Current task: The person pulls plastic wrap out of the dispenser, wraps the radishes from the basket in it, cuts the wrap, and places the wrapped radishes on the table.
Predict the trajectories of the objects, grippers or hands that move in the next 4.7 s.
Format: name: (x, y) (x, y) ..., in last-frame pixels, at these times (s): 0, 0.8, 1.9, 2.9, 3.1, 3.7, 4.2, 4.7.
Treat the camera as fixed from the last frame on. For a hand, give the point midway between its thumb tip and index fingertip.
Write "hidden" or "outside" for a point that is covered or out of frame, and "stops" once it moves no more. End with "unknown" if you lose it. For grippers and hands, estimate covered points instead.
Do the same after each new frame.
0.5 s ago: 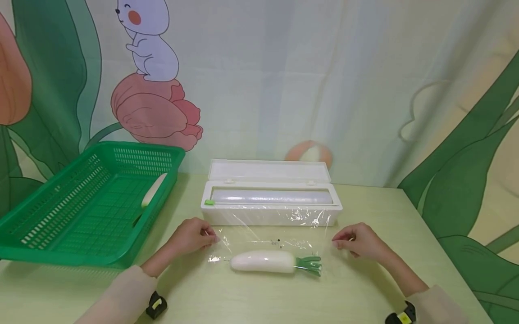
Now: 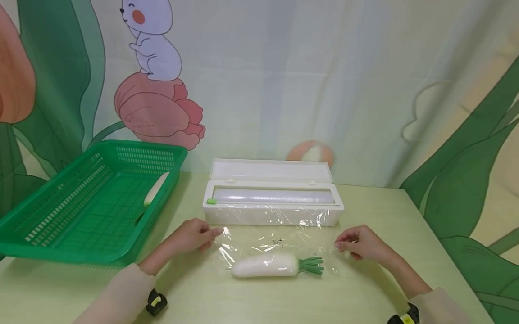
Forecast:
clear plastic wrap sheet: (276, 245) (278, 245) (276, 243) (276, 244) (251, 245) stops
left hand: (219, 232) (222, 249) (220, 243) (214, 222) (211, 210) (210, 199) stops
right hand: (329, 239) (332, 239) (328, 242) (324, 226) (309, 219) (260, 199) (229, 191) (215, 197)

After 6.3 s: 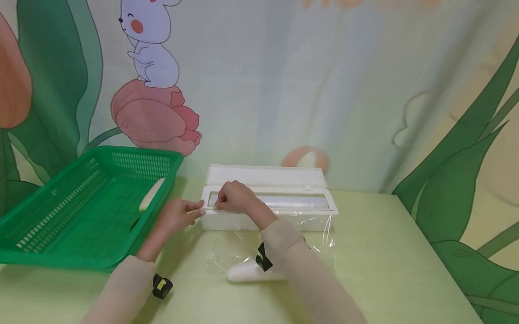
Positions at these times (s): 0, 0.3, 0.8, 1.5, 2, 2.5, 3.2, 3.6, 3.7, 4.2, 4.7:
clear plastic wrap sheet: (247, 248) (247, 248) (247, 248) (247, 248) (247, 248) (247, 248) (247, 248) (247, 248) (247, 248) (247, 248) (272, 249)
green slide cutter: hidden hidden hidden (265, 208) (297, 209) (325, 209) (331, 209) stops
left hand: (208, 202) (208, 203) (208, 203) (208, 204) (209, 204) (210, 204) (208, 203) (208, 202) (208, 202) (210, 202) (219, 208)
right hand: (221, 204) (223, 204) (227, 205) (265, 205) (295, 207) (323, 208) (329, 207) (329, 206) (330, 205) (334, 211) (329, 215)

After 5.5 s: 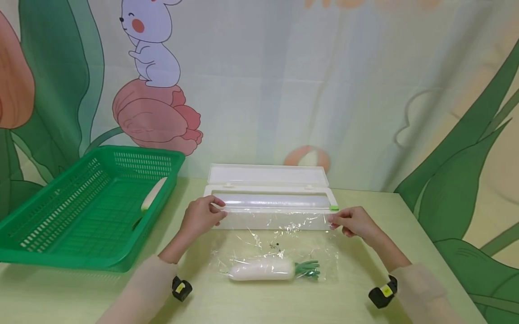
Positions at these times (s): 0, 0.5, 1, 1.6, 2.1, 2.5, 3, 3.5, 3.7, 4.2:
clear plastic wrap sheet: (275, 246) (274, 245) (275, 245) (276, 247) (277, 253) (277, 260) (276, 269) (276, 277) (275, 276) (274, 270)
left hand: (228, 207) (224, 208) (225, 208) (226, 210) (223, 216) (218, 235) (213, 267) (213, 279) (215, 277) (217, 268)
right hand: (324, 216) (324, 214) (326, 212) (331, 213) (337, 222) (343, 244) (346, 276) (339, 287) (336, 285) (331, 274)

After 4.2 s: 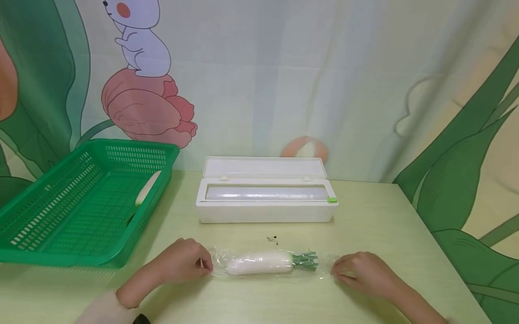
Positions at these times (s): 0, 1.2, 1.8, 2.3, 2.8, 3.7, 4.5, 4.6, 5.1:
white radish with green leaves: (269, 262) (269, 262) (269, 263) (270, 264) (270, 265) (270, 282) (272, 272) stops
clear plastic wrap sheet: (272, 264) (271, 264) (271, 263) (273, 264) (272, 265) (273, 282) (274, 272) stops
left hand: (214, 263) (224, 247) (229, 256) (219, 254) (225, 257) (222, 271) (227, 257) stops
right hand: (329, 267) (319, 249) (316, 258) (321, 262) (317, 264) (319, 280) (321, 265) stops

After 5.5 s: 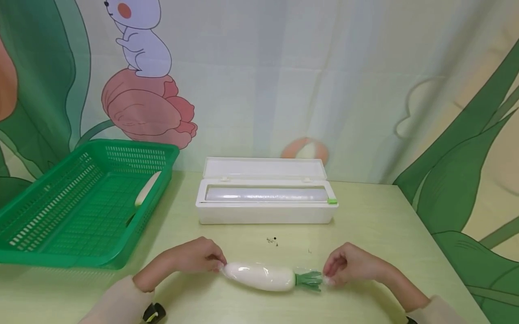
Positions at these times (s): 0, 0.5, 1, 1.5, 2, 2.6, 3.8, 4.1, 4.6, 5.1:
white radish with green leaves: (270, 278) (269, 282) (271, 278) (270, 279) (267, 278) (265, 277) (368, 268) (387, 270) (401, 268) (402, 253)
clear plastic wrap sheet: (272, 278) (272, 280) (273, 275) (272, 276) (270, 274) (269, 274) (360, 254) (381, 258) (389, 254) (394, 242)
left hand: (227, 258) (222, 264) (225, 262) (224, 261) (223, 261) (222, 260) (314, 233) (334, 235) (340, 231) (318, 227)
right hand: (322, 270) (321, 271) (320, 267) (301, 263) (283, 263) (283, 264) (365, 250) (385, 253) (390, 251) (387, 240)

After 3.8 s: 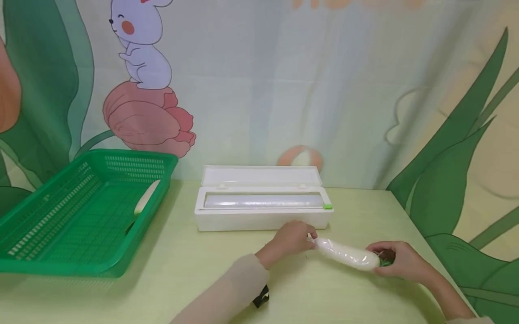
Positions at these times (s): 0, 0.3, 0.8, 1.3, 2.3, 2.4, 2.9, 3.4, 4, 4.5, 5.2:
white radish with green leaves: (355, 257) (376, 260) (384, 256) (388, 244) (386, 227) stops
clear plastic wrap sheet: (355, 257) (376, 260) (384, 256) (388, 244) (386, 227) stops
clear plastic wrap sheet: hidden hidden hidden hidden hidden hidden hidden hidden (266, 206) (266, 203) (268, 195)
left hand: (311, 238) (330, 239) (336, 235) (314, 232) (223, 203) (221, 202) (210, 200) (209, 198) (221, 203) (221, 202) (229, 196)
right hand: (361, 253) (380, 256) (385, 254) (382, 244) (360, 219) (350, 212) (323, 203) (322, 204) (310, 203) (309, 202) (309, 195)

